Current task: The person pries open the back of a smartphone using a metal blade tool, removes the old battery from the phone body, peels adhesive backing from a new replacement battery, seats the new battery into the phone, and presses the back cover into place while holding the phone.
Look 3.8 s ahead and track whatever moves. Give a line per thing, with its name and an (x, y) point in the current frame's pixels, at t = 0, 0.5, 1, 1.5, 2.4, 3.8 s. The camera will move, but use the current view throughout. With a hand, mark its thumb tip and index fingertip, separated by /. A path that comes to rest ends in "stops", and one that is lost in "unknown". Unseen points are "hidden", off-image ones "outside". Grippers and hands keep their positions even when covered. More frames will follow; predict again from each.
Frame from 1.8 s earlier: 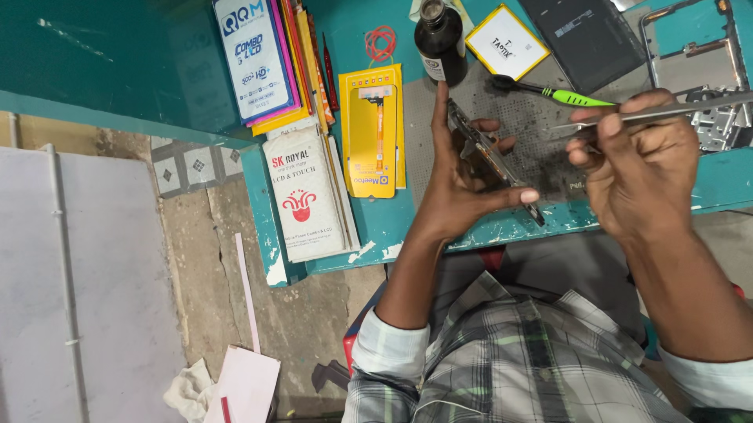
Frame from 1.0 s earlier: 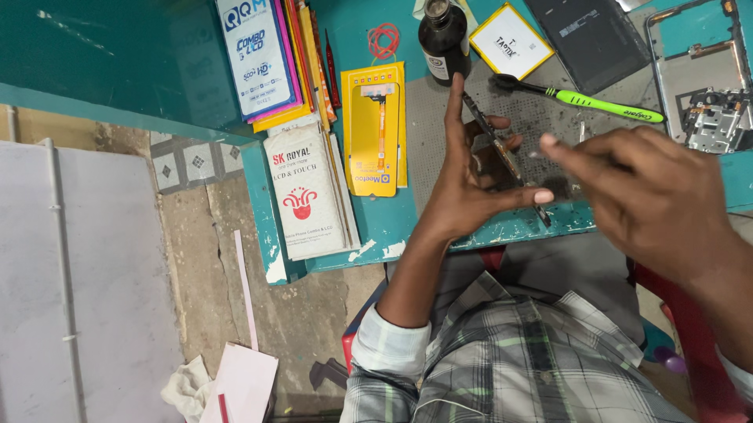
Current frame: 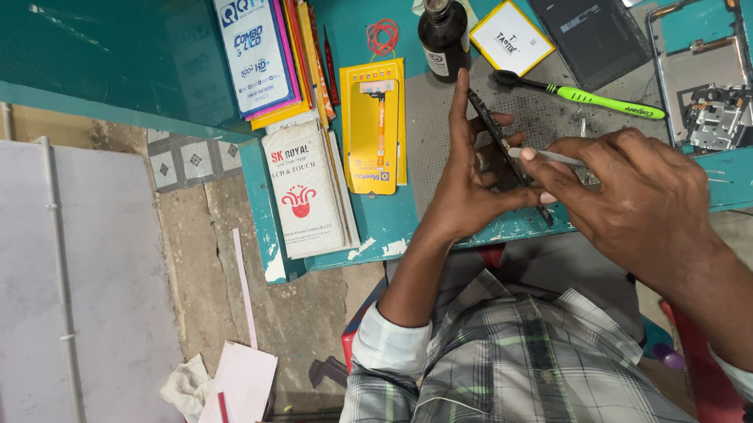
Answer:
opened smartphone chassis: (507, 153) (499, 150) (458, 129) (363, 86) (334, 92) (283, 103)
metal tweezers: (567, 161) (574, 128) (582, 92) (518, 81) stops
left hand: (544, 199)/(457, 80) (536, 193)/(446, 80) (503, 159)/(381, 64) (415, 127)/(273, 15) (379, 127)/(250, 30) (313, 131)/(214, 44)
right hand: (568, 180)/(526, 158) (598, 130)/(568, 97) (606, 92)/(602, 74) (533, 114)/(540, 103) (440, 229)/(439, 215) (350, 36)/(358, 32)

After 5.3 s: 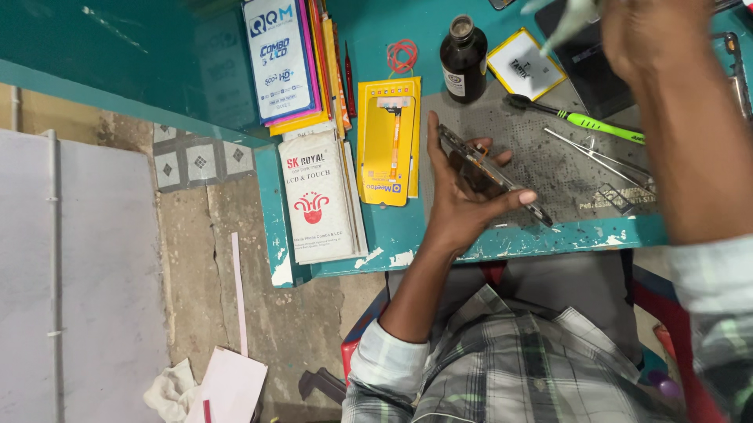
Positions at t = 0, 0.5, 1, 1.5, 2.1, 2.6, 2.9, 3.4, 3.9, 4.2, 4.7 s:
opened smartphone chassis: (489, 173) (528, 163) (536, 166) (538, 163) (550, 168) (539, 170) (538, 169) (536, 167) (540, 178) (540, 181) (533, 181)
pale yellow-green cloth: (573, 20) (566, 174) (558, 173) (562, 169) (566, 176) (562, 176) (563, 166) (555, 166) (562, 170) (559, 171) (584, 171)
left hand: (527, 200)/(432, 120) (555, 210)/(515, 73) (559, 212)/(529, 77) (562, 215)/(536, 74) (571, 228)/(556, 80) (561, 223)/(539, 81) (561, 222)/(539, 79) (560, 222)/(538, 76) (564, 231)/(540, 89) (564, 237)/(542, 92) (557, 228)/(528, 93)
right hand: outside (589, 188)/(567, 173) (584, 194)/(563, 178) (596, 191)/(569, 172) (608, 203)/(580, 179) (607, 197)/(579, 177) (606, 188)/(579, 168) (596, 183)/(572, 167) (604, 196)/(573, 170) (596, 195)/(569, 173) (610, 207)/(584, 178)

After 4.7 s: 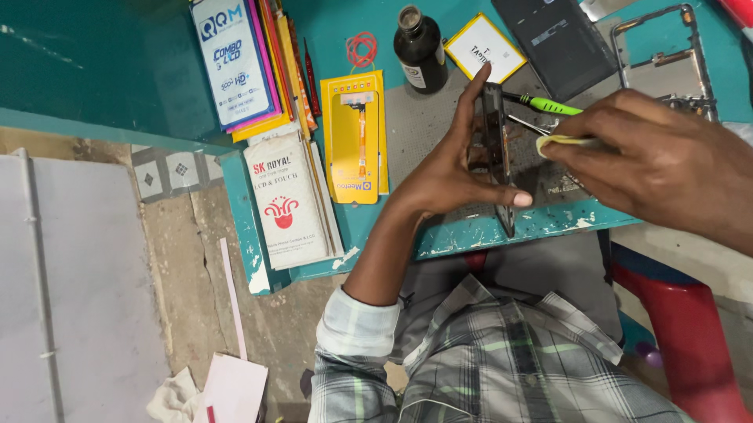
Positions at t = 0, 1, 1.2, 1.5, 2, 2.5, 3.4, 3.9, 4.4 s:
opened smartphone chassis: (498, 156) (503, 157) (502, 155) (498, 154) (500, 152) (505, 154) (453, 181) (548, 143) (516, 147)
pale yellow-green cloth: (555, 142) (523, 138) (516, 135) (532, 160) (520, 165) (512, 177) outside stops
left hand: (526, 203)/(485, 65) (532, 210)/(497, 64) (526, 205)/(494, 67) (524, 201)/(490, 65) (525, 202)/(495, 62) (525, 204)/(500, 63) (487, 212)/(389, 125) (506, 190)/(474, 132) (498, 174)/(462, 130)
right hand: (577, 176)/(548, 148) (568, 159)/(538, 138) (575, 150)/(536, 133) (568, 181)/(547, 163) (560, 184)/(537, 168) (551, 186)/(531, 164) (533, 212)/(543, 164) (555, 222)/(553, 216) (526, 238)/(516, 227)

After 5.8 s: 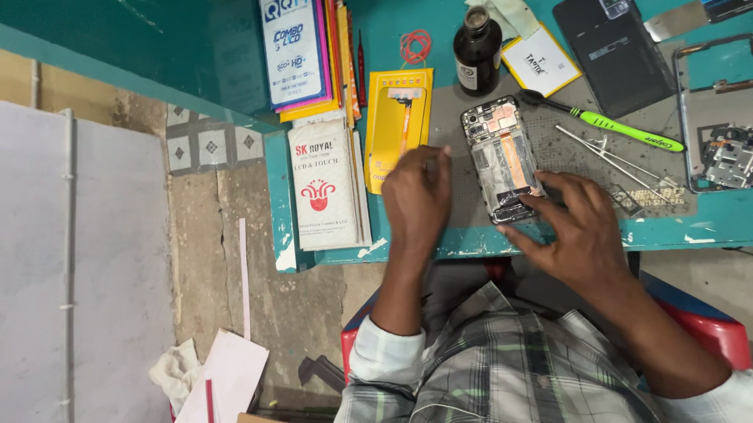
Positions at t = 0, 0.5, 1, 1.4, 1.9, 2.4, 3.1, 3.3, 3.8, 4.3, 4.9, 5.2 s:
opened smartphone chassis: (502, 160) (506, 147) (506, 147) (506, 147) (506, 147) (506, 147) (506, 147) (506, 147) (506, 147) (506, 147) (488, 135) (485, 160)
replacement phone screen with yellow backing: (397, 135) (401, 124) (404, 116) (568, 256) (690, 179) (663, 187) (649, 168) (645, 165) (546, 165) (386, 101) (386, 108) (386, 108)
left hand: (446, 151)/(437, 152) (421, 154)/(373, 121) (423, 152)/(354, 129) (505, 271)/(530, 234) (519, 191)/(520, 157) (521, 193)/(511, 179) (499, 227)/(512, 207) (500, 222)/(507, 206) (474, 195)/(488, 179) (431, 235)/(421, 218) (438, 210)/(425, 185) (477, 185)/(467, 161)
right hand: (504, 233)/(527, 197) (548, 205)/(559, 188) (634, 184)/(611, 183) (607, 203)/(547, 225) (751, 183)/(642, 179) (735, 193)/(630, 182) (723, 177)/(622, 164) (718, 174)/(618, 160) (598, 174)/(534, 164) (397, 127)/(402, 86) (478, 187)/(494, 184) (493, 209)/(501, 201)

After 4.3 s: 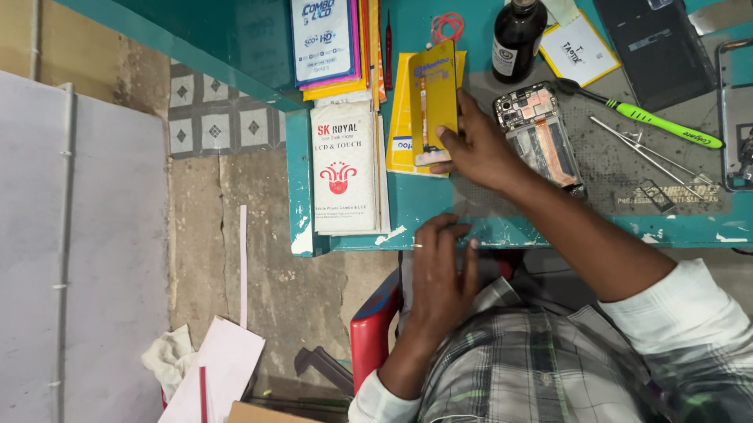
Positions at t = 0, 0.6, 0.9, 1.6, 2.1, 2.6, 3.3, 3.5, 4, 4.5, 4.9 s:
opened smartphone chassis: (539, 141) (535, 144) (537, 169) (544, 178) (535, 178) (532, 175) (512, 163) (513, 164) (499, 171) (472, 162) (386, 193)
left hand: (473, 242)/(464, 224) (479, 217)/(463, 190) (520, 194)/(506, 168) (542, 202)/(529, 173) (561, 213)/(533, 169) (551, 208)/(524, 170) (532, 193)/(501, 156) (532, 193)/(502, 156) (523, 240)/(484, 155) (481, 195)/(430, 146) (381, 213)/(373, 143)
right hand: (440, 130)/(446, 88) (518, 195)/(533, 193) (535, 219)/(544, 211) (591, 198)/(599, 196) (585, 201)/(594, 197) (586, 191)/(593, 181) (555, 234)/(544, 218) (561, 238)/(546, 221) (548, 221)/(557, 188) (496, 222)/(505, 185) (456, 170)/(472, 134)

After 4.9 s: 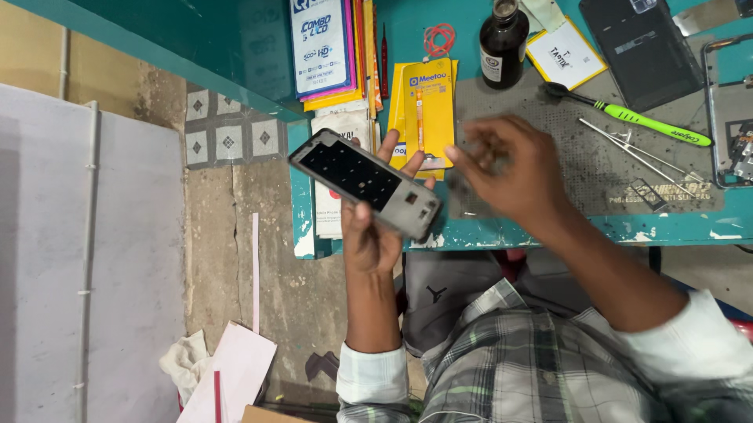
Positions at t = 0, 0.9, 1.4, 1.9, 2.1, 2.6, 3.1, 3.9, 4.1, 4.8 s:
opened smartphone chassis: (366, 184) (356, 223) (364, 212) (441, 189) (467, 178) (498, 151) (515, 152) (536, 172) (531, 173) (509, 161)
replacement phone screen with yellow backing: (428, 114) (426, 110) (462, 136) (636, 152) (727, 127) (628, 189) (600, 194) (557, 166) (555, 165) (513, 158)
left hand: (368, 207)/(363, 141) (350, 265)/(346, 171) (354, 248)/(357, 165) (424, 230)/(449, 137) (459, 219)/(473, 121) (512, 205)/(493, 104) (539, 209)/(516, 110) (569, 228)/(555, 142) (565, 227)/(551, 144) (483, 173)/(531, 112)
right hand: (446, 165)/(461, 129) (421, 158)/(454, 93) (489, 152)/(470, 129) (698, 161)/(622, 151) (727, 184)/(689, 125) (633, 260)/(719, 133) (615, 261)/(680, 131) (576, 246)/(611, 138) (572, 245)/(602, 143) (563, 241)/(562, 201)

